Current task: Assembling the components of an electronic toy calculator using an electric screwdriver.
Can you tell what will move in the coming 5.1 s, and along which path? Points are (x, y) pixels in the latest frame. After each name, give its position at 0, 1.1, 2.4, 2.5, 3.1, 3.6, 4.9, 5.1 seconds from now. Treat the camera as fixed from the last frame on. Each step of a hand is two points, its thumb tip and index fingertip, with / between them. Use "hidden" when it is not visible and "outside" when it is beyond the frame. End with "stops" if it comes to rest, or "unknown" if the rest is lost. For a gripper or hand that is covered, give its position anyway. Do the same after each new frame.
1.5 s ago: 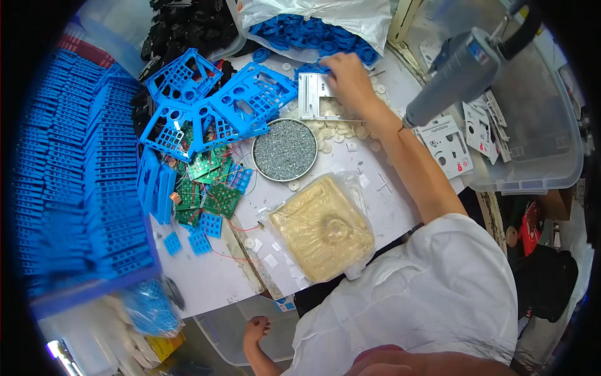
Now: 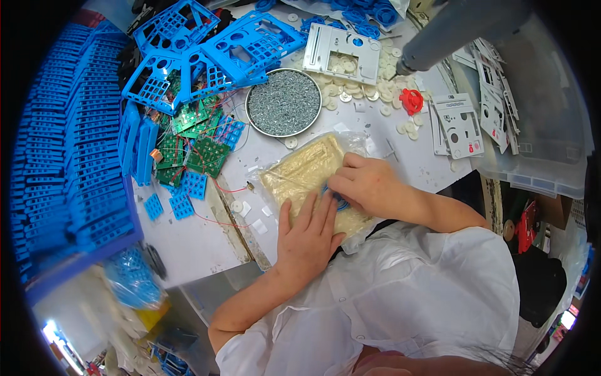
blue plastic front housing: (254, 44) (260, 40) (225, 147) (228, 149) (234, 195) (260, 183) (273, 205) (272, 207)
white printed faceplate: (459, 126) hidden (265, 179) (262, 181) (244, 238) (254, 235) (270, 231) (271, 234)
left hand: (340, 235)/(332, 203) (238, 40)/(220, 27) (169, 241)/(178, 168) (199, 251)/(193, 177) (221, 246)/(213, 221) (233, 242)/(216, 201) (254, 239)/(244, 217) (255, 242)/(245, 224)
right hand: (341, 194)/(334, 187) (432, 70)/(438, 56) (296, 110)/(286, 119) (296, 113)/(285, 120) (333, 188)/(311, 178) (306, 186)/(287, 179) (307, 247)/(290, 206) (306, 246)/(291, 211)

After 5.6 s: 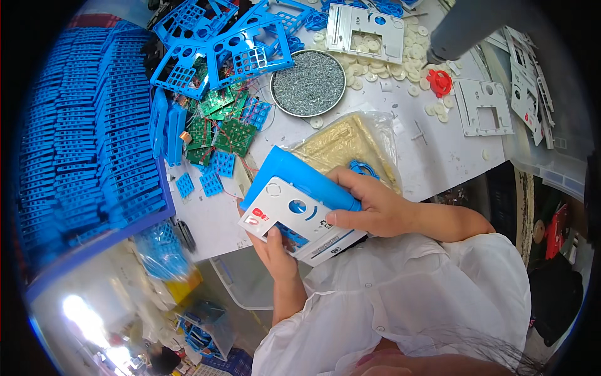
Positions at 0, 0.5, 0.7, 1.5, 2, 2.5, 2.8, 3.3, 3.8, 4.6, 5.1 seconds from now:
blue plastic front housing: (300, 192) (299, 198) (300, 201) (294, 186) (296, 178) (297, 174) (290, 173) (287, 189) (293, 239) (338, 174) (339, 177)
white printed faceplate: (299, 221) (299, 229) (300, 232) (291, 203) (288, 191) (285, 188) (281, 192) (280, 210) (303, 185) (332, 154) (326, 155)
left hand: (266, 227)/(256, 208) (275, 240)/(259, 218) (278, 244)/(264, 222) (265, 219)/(241, 198) (257, 203)/(251, 183) (259, 197)/(255, 178) (261, 201)/(250, 180) (297, 234)/(244, 189) (225, 243)/(235, 198) (325, 198)/(288, 170) (340, 214)/(339, 182)
right hand: (329, 222)/(316, 194) (329, 238)/(319, 209) (331, 235)/(322, 209) (332, 217)/(313, 182) (345, 223)/(311, 177) (342, 222)/(311, 161) (338, 231)/(305, 166) (337, 246)/(301, 187) (360, 203)/(341, 190) (383, 183)/(368, 149) (382, 165)/(369, 144)

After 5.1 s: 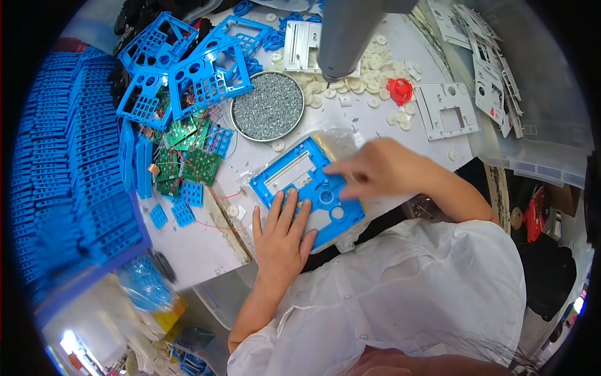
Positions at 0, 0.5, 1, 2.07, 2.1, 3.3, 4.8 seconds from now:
small white plastic disc: hidden hidden (338, 231) (327, 197) stops
grey electric screwdriver: (352, 30) (352, 30) (352, 30) (352, 30) (352, 30) (352, 30) (415, 36)
left hand: (310, 232)/(306, 201) (311, 231)/(307, 202) (332, 234)/(331, 237) (320, 223)/(323, 204) (321, 224)/(325, 203) (323, 223)/(330, 200) (267, 104)/(263, 103)
right hand: (347, 181)/(333, 161) (329, 107)/(333, 99) (342, 238)/(330, 223) (333, 197)/(344, 194) (334, 196)/(344, 194) (424, 95)/(427, 93) (328, 70)/(319, 29)

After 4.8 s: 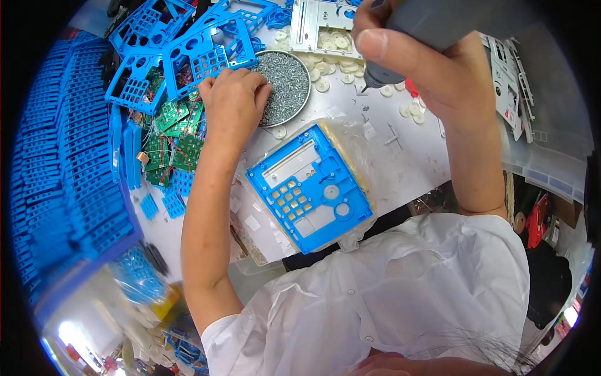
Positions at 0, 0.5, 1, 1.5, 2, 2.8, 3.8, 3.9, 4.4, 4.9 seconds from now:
grey electric screwdriver: (437, 23) (419, 26) (422, 30) (512, 206) (498, 227) (494, 205) (468, 195) (465, 194) (469, 193) (454, 187)
left hand: (266, 88)/(262, 86) (267, 71)/(253, 83) (259, 79)/(258, 80) (336, 212)/(335, 211) (339, 216)/(333, 207) (342, 235)/(331, 197) (342, 234)/(333, 198) (340, 233)/(332, 197) stops
right hand: (350, 46)/outside (341, 94)/(318, 40) (333, 98)/(313, 50) (397, 273)/(391, 218) (385, 287)/(382, 241) (394, 259)/(388, 215) (346, 230)/(349, 203) (347, 229)/(349, 202) (348, 226)/(351, 200) (344, 222)/(345, 198)

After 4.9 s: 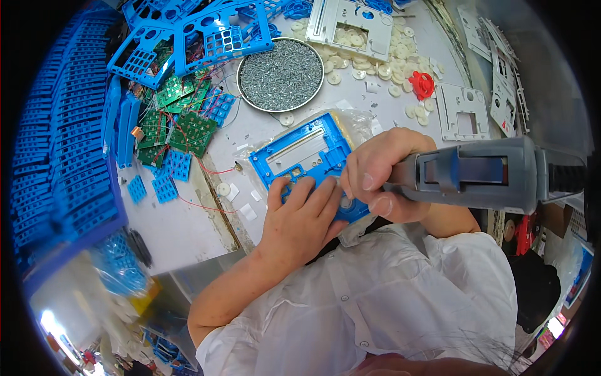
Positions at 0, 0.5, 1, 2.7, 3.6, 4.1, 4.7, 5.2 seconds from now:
grey electric screwdriver: (470, 176) (444, 198) (438, 218) (496, 68) stops
blue button keypad: (177, 164) (177, 164) (177, 164) (177, 164) (260, 189) (295, 198) stops
left hand: (338, 225)/(337, 190) (338, 225)/(338, 192) (340, 225)/(338, 192) (186, 189)/(182, 190) (242, 246)/(242, 242) (270, 225)/(272, 220) (282, 225)/(284, 216) (202, 173)/(194, 162)
right hand: (362, 207)/(365, 182) (350, 215)/(353, 193) (349, 226)/(354, 205) (502, 128)/(521, 96) (266, 194)/(242, 184) (297, 196)/(287, 184) (311, 224)/(278, 184) (321, 249)/(284, 196)

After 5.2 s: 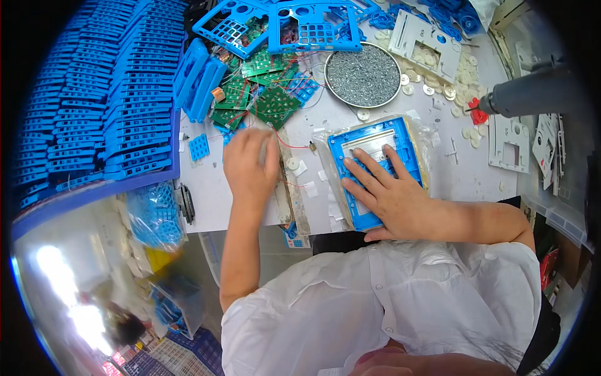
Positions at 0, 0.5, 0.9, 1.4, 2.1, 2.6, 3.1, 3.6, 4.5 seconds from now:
green and brown circuit board with wires: (276, 107) (242, 112) (280, 170) (301, 190) (282, 171) (273, 178) (315, 203) (372, 224) (365, 175)
left hand: (276, 144)/(270, 132) (254, 112)/(241, 86) (242, 157)/(270, 125) (260, 206)/(220, 171) (267, 185)/(284, 156) (279, 192)/(278, 164) (314, 219)/(327, 201) (367, 237)/(383, 227) (363, 247)/(377, 214)
right hand: (368, 239)/(348, 182) (380, 229)/(360, 179) (336, 168)/(325, 149) (321, 175)/(318, 176) (338, 157)/(336, 154) (325, 192)/(303, 147) (408, 185)/(397, 168) (415, 254)/(410, 240) (371, 170)/(372, 158)

